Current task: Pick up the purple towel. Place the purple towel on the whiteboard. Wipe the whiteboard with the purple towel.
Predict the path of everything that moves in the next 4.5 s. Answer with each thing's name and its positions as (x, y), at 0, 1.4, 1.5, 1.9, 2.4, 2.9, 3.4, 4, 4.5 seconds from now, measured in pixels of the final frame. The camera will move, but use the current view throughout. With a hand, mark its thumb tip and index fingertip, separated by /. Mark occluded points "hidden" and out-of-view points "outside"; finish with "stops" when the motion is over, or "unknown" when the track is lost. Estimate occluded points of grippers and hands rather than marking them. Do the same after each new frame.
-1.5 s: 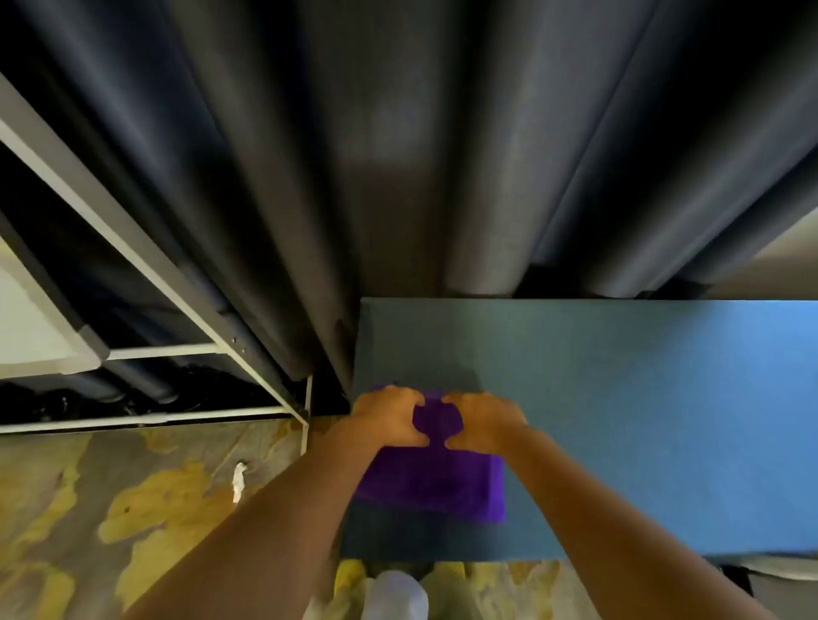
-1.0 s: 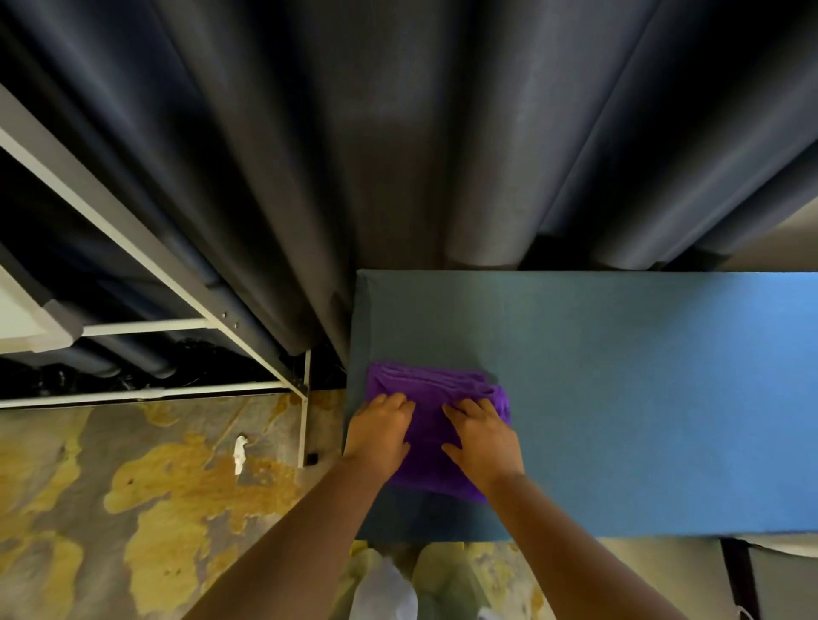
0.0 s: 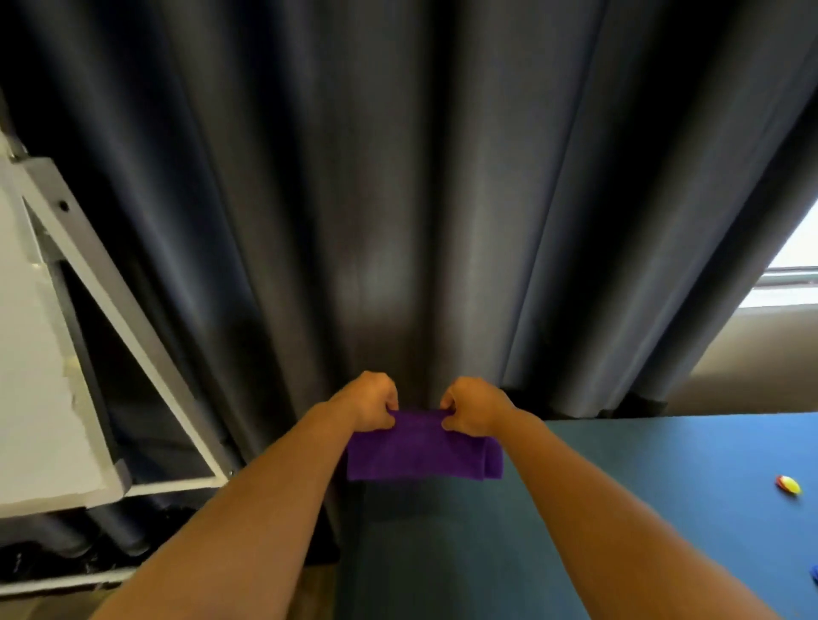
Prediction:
purple towel: (424, 446) (301, 68) (242, 76) outside outside outside outside outside outside
left hand: (391, 418)/(394, 411) (225, 12)/(231, 1) (158, 20)/(166, 8) outside outside outside outside outside outside
right hand: (444, 421)/(439, 414) (328, 6)/outside (263, 14)/(259, 2) outside outside outside outside outside outside

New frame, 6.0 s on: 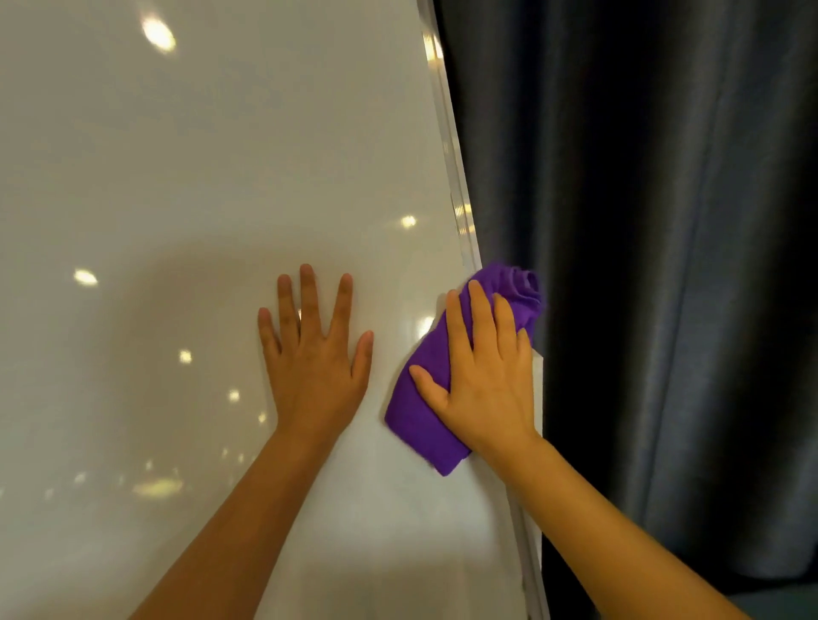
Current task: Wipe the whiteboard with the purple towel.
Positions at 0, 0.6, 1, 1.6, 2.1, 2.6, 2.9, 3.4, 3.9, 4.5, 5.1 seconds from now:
purple towel: (460, 367) (488, 457) (498, 533) (511, 565) outside outside outside outside outside outside outside
left hand: (365, 331)/(335, 276) (413, 431)/(383, 361) (414, 500)/(384, 438) (437, 574)/(404, 508) (418, 582)/(390, 522) outside/(397, 579) outside outside outside outside outside
right hand: (413, 352)/(454, 297) (448, 438)/(510, 390) (460, 521)/(521, 457) (497, 528)/(519, 478) outside/(541, 597) (480, 606)/(543, 551) outside outside outside outside outside

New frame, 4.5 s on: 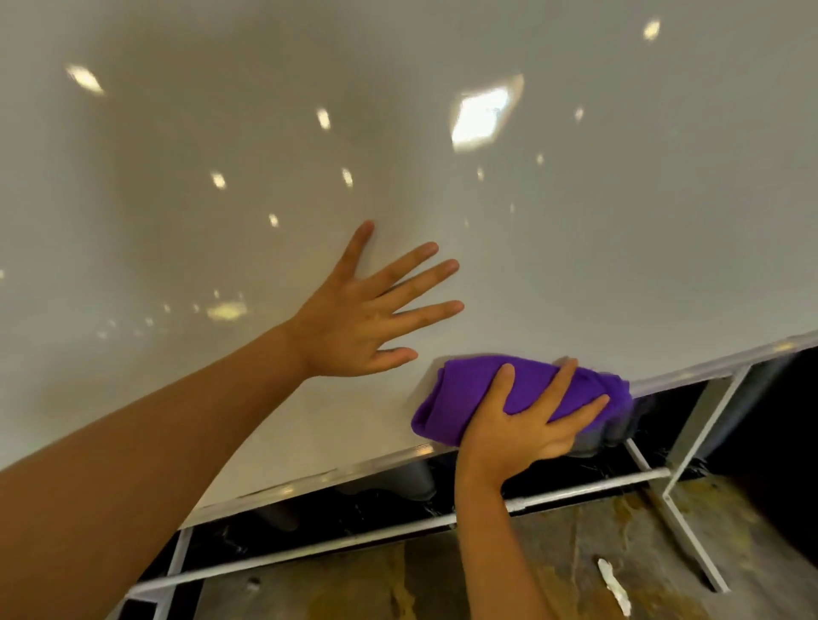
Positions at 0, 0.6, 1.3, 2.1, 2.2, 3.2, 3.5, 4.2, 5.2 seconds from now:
purple towel: (518, 399) (531, 398) (322, 439) (252, 469) (244, 473) (64, 521) outside outside outside
left hand: (422, 341)/(458, 286) (431, 340)/(462, 285) (259, 372)/(293, 334) (146, 401)/(172, 370) (130, 406)/(155, 376) outside/(27, 415) outside outside outside
right hand: (506, 364)/(563, 359) (516, 357)/(578, 348) (299, 404)/(365, 388) (245, 434)/(301, 423) (238, 440)/(292, 430) (55, 492)/(119, 470) outside/(16, 488) outside outside

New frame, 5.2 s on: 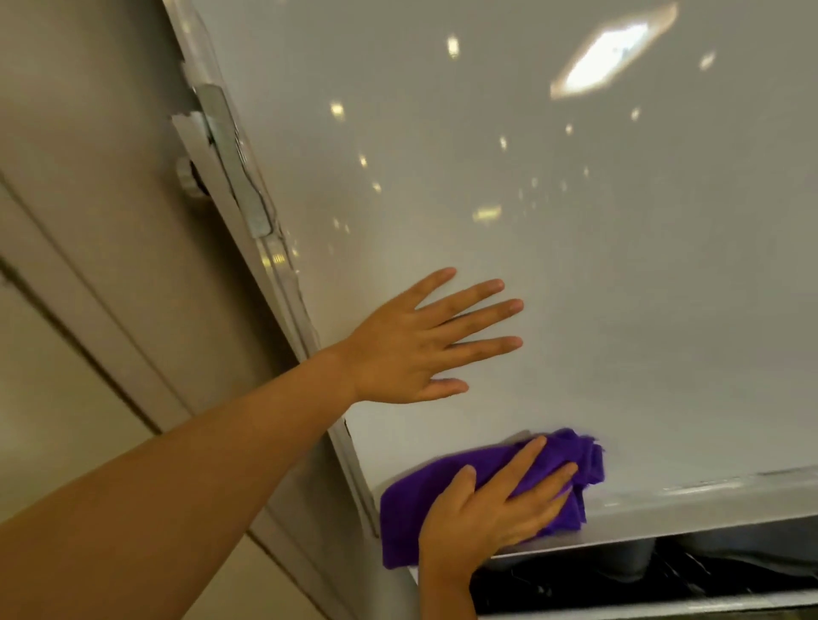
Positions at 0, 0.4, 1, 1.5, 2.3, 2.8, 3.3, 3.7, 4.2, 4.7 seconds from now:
purple towel: (489, 496) (425, 509) (405, 436) (385, 442) (365, 355) (361, 318) (357, 284) (392, 273) (506, 53) outside
left hand: (474, 374)/(517, 324) (449, 365)/(499, 301) (417, 312)/(461, 249) (411, 306)/(457, 247) (385, 202)/(424, 152) (360, 122)/(373, 53) (352, 123)/(369, 54) (354, 128)/(367, 60) (394, 168)/(379, 116) (408, 199)/(381, 148)
right hand: (475, 465)/(531, 433) (387, 483)/(456, 450) outside (365, 418)/(417, 396) (336, 335)/(379, 296) unknown

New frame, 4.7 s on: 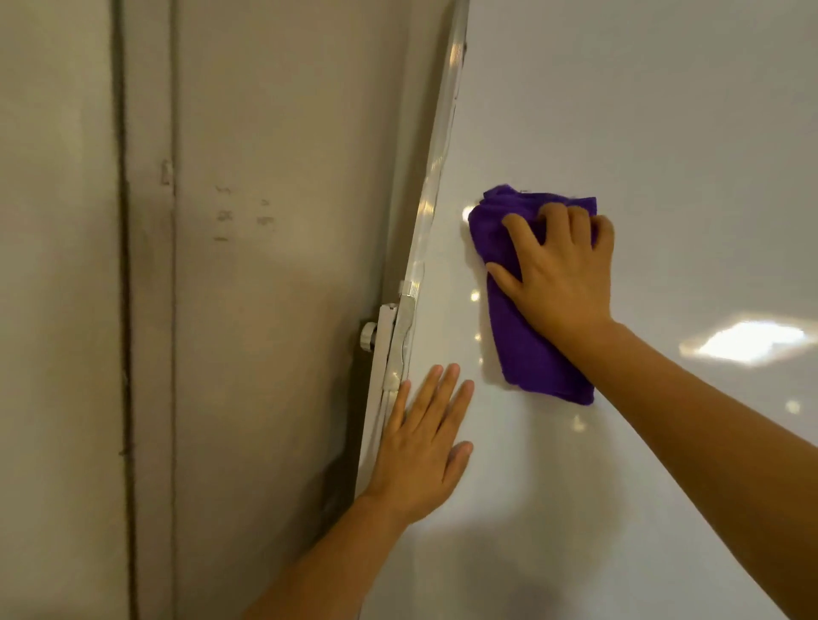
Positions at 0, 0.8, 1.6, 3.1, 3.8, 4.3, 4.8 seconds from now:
purple towel: (537, 291) (478, 300) (480, 257) (487, 153) (514, 91) (605, 41) (509, 57)
left hand: (468, 433)/(462, 376) (480, 436)/(482, 383) (473, 391)/(468, 339) (489, 317)/(461, 273) (480, 228)/(432, 183) (496, 228)/(455, 192) (505, 193)/(469, 147)
right hand: (501, 259)/(520, 222) (449, 331)/(391, 337) (430, 269)/(405, 246) (434, 143)/(423, 121) (469, 52)/(464, 35) outside (454, 27)/outside

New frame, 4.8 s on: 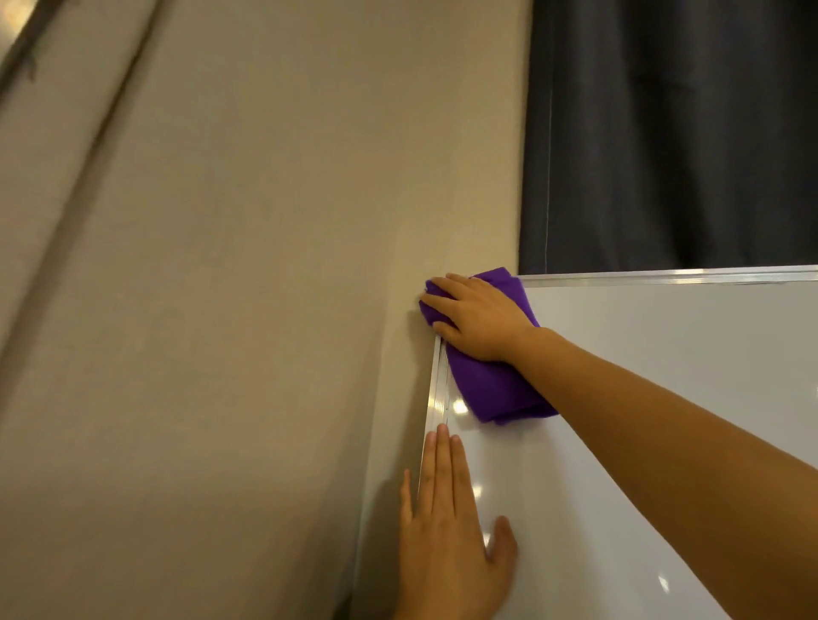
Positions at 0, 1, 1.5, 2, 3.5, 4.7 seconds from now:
purple towel: (491, 345) (699, 325) (524, 285) (512, 296) outside outside
left hand: (514, 526)/(458, 448) (553, 407)/(527, 345) (546, 408)/(517, 343) (560, 407)/(534, 344) (790, 382)/(721, 314) outside
right hand: (431, 320)/(421, 291) (657, 257)/(684, 260) (461, 262)/(459, 261) (444, 305)/(434, 287) outside outside

